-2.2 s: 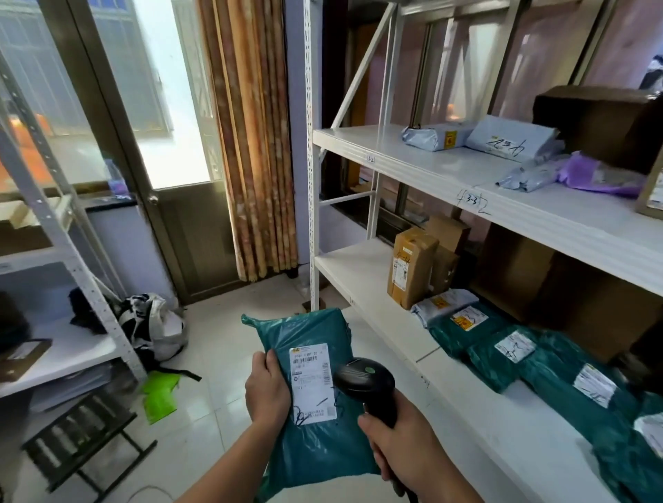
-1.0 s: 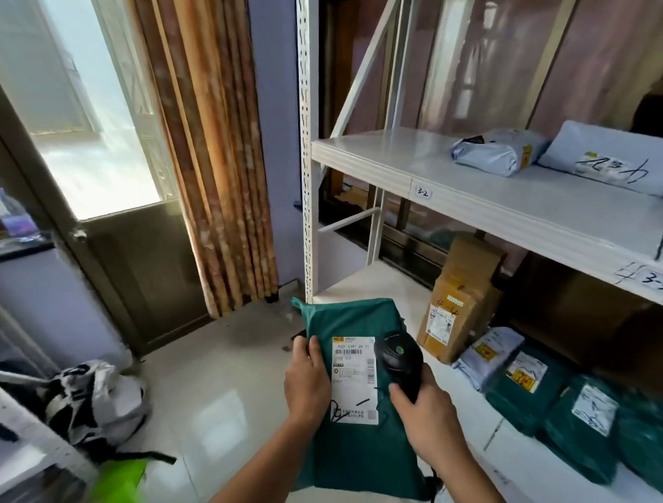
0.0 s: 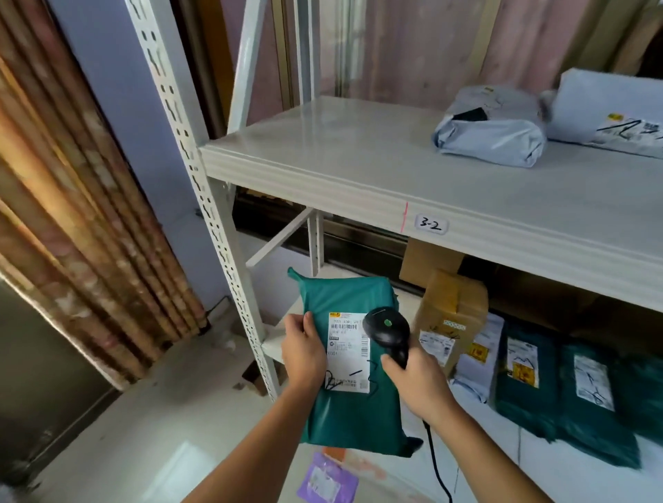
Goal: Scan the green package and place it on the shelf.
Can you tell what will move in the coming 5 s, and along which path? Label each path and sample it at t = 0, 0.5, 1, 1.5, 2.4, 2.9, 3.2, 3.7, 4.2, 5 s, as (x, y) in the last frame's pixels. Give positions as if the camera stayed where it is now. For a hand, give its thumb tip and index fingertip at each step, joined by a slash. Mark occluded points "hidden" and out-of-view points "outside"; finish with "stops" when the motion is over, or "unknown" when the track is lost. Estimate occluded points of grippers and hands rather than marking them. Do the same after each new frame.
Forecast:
green plastic mailer package: (352, 365) (333, 319) (346, 312) (356, 302) (366, 302) (372, 292) (378, 286) (375, 287) stops
black handheld barcode scanner: (387, 330) (369, 304) (380, 305) (379, 317) (374, 338) (375, 323) (381, 312) (383, 315) (406, 353) hidden
left hand: (304, 313)/(308, 324) (311, 285)/(307, 293) (325, 293)/(322, 297) (331, 290)/(327, 294) (338, 305)/(334, 307) (345, 295)/(343, 300) (352, 287)/(350, 290) (353, 285)/(349, 286) (333, 329)/(340, 308) outside
right hand: (383, 353)/(392, 345) (358, 323)/(367, 320) (364, 323)/(378, 315) (367, 336)/(387, 314) (361, 357)/(384, 325) (367, 343)/(390, 316) (369, 330)/(388, 308) (373, 334)/(391, 307) (382, 378)/(390, 373) unknown

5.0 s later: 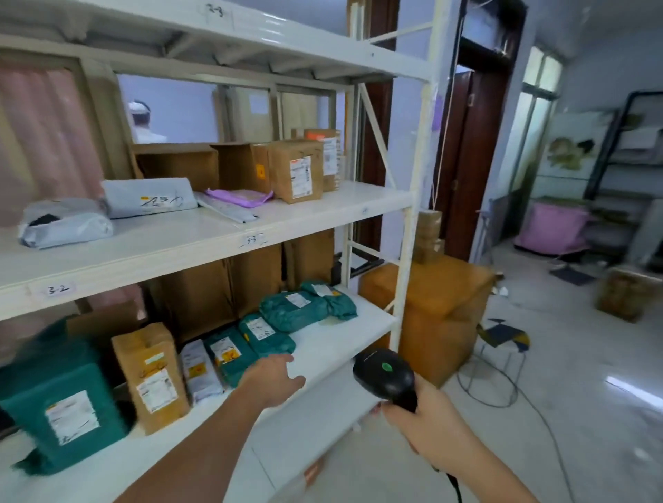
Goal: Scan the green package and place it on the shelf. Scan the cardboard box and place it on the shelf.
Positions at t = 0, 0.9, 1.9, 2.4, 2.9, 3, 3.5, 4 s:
black handheld barcode scanner: (385, 375) (509, 305) (507, 232) (487, 216) (474, 208) (472, 209) (463, 214) (462, 211)
left hand: (305, 377)/(291, 358) (441, 313)/(432, 306) (463, 252)/(453, 247) (452, 234)/(444, 231) (437, 218)/(432, 224) (438, 210)/(430, 222) (435, 213)/(423, 224) (435, 220)/(422, 226)
right hand: (382, 407)/(379, 387) (508, 323)/(506, 311) (507, 241)/(505, 236) (487, 223)/(486, 219) (475, 214)/(473, 209) (472, 214)/(469, 209) (463, 218)/(461, 216) (463, 216)/(463, 215)

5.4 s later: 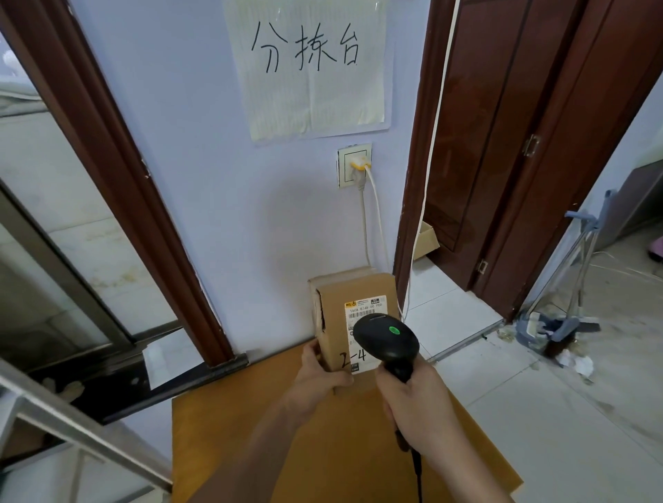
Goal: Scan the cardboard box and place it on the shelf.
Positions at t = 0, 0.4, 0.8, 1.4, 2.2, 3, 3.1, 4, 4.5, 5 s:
black handheld barcode scanner: (387, 340) (386, 355) (357, 410) outside hidden hidden hidden hidden hidden hidden
cardboard box marked 2-4: (354, 322) (353, 331) (339, 364) (314, 423) outside hidden hidden hidden hidden hidden
left hand: (355, 383)/(328, 344) (349, 399)/(321, 356) (328, 440)/(306, 393) outside/(281, 459) unknown
right hand: (377, 375)/(385, 391) (373, 388)/(380, 408) (340, 447)/(346, 463) outside unknown

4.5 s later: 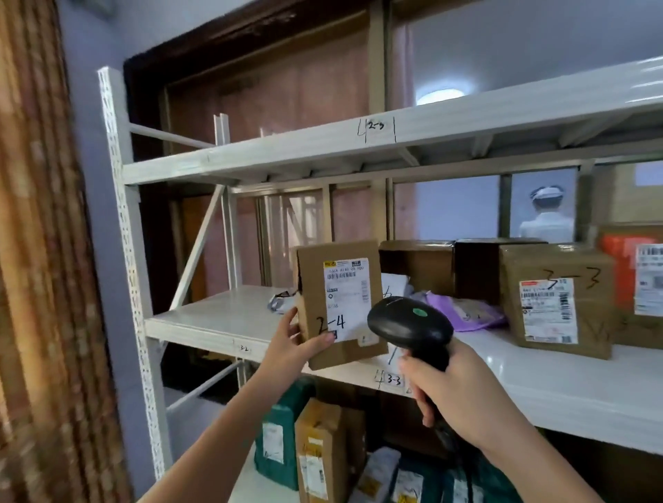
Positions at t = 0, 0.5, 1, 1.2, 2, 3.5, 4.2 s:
black handheld barcode scanner: (411, 326) (377, 309) (353, 305) (349, 306) (375, 361) hidden hidden
cardboard box marked 2-4: (340, 303) (352, 291) (349, 282) (350, 283) (351, 283) hidden hidden
left hand: (335, 337)/(306, 308) (343, 328)/(337, 293) (343, 309)/(336, 286) (349, 312)/(336, 294) (333, 318)/(318, 306) unknown
right hand: (400, 360)/(412, 380) (369, 332)/(372, 342) (343, 328)/(346, 334) (338, 328)/(341, 333) (361, 391)/(363, 403) unknown

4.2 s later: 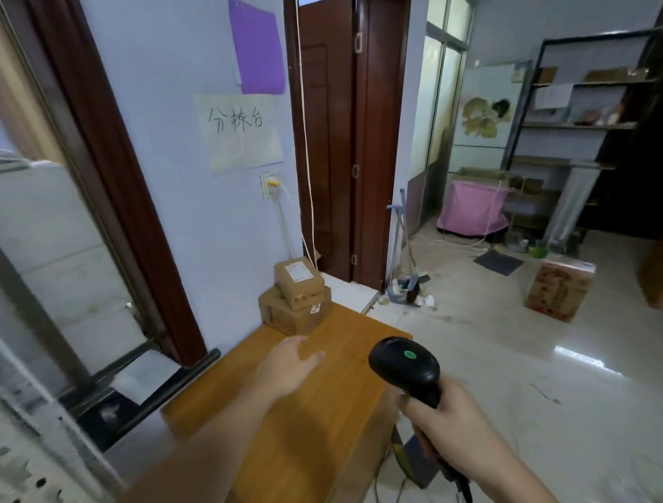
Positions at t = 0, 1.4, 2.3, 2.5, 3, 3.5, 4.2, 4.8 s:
black handheld barcode scanner: (405, 367) (340, 254) (331, 256) (331, 256) (328, 256) (326, 256) (325, 267) (336, 279)
flat cardboard box with white label: (299, 282) (301, 276) (302, 280) (306, 279) (305, 284) (310, 281) (307, 291) (297, 305)
left hand: (324, 349)/(307, 335) (308, 273)/(291, 290) (309, 285)/(290, 294) (311, 286)/(292, 292) (314, 291)/(290, 295) (323, 286)/(292, 294) (321, 301)/(286, 308) (322, 311)/(277, 328)
right hand: (398, 404)/(400, 398) (340, 265)/(342, 264) (330, 269)/(336, 271) (330, 270)/(337, 272) (329, 268)/(334, 270) (325, 270)/(330, 271) (325, 282)/(328, 285) (341, 297)/(346, 298)

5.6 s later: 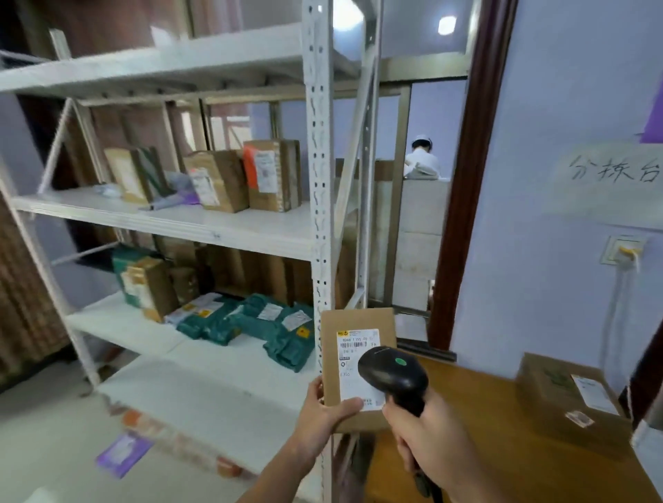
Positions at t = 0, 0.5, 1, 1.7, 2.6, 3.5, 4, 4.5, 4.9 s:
black handheld barcode scanner: (394, 373) (201, 325) (193, 248) (224, 197) (225, 191) (239, 212) (260, 302) (352, 465) (505, 466)
flat cardboard box with white label: (358, 366) (173, 321) (173, 243) (216, 184) (240, 182) (222, 178) hidden hidden hidden
left hand: (368, 407)/(336, 381) (179, 356)/(161, 336) (177, 274)/(157, 255) (222, 209)/(210, 196) (240, 204)/(226, 195) (264, 205)/(265, 205) (336, 313)/(358, 307) (465, 443)/(495, 416) (540, 445)/(552, 417)
right hand: (381, 408)/(387, 415) (190, 362)/(195, 362) (185, 276)/(189, 278) (216, 218)/(217, 223) (219, 208)/(219, 212) (231, 229)/(228, 233) (244, 326)/(243, 319) (312, 481)/(324, 476) (457, 477)/(466, 480)

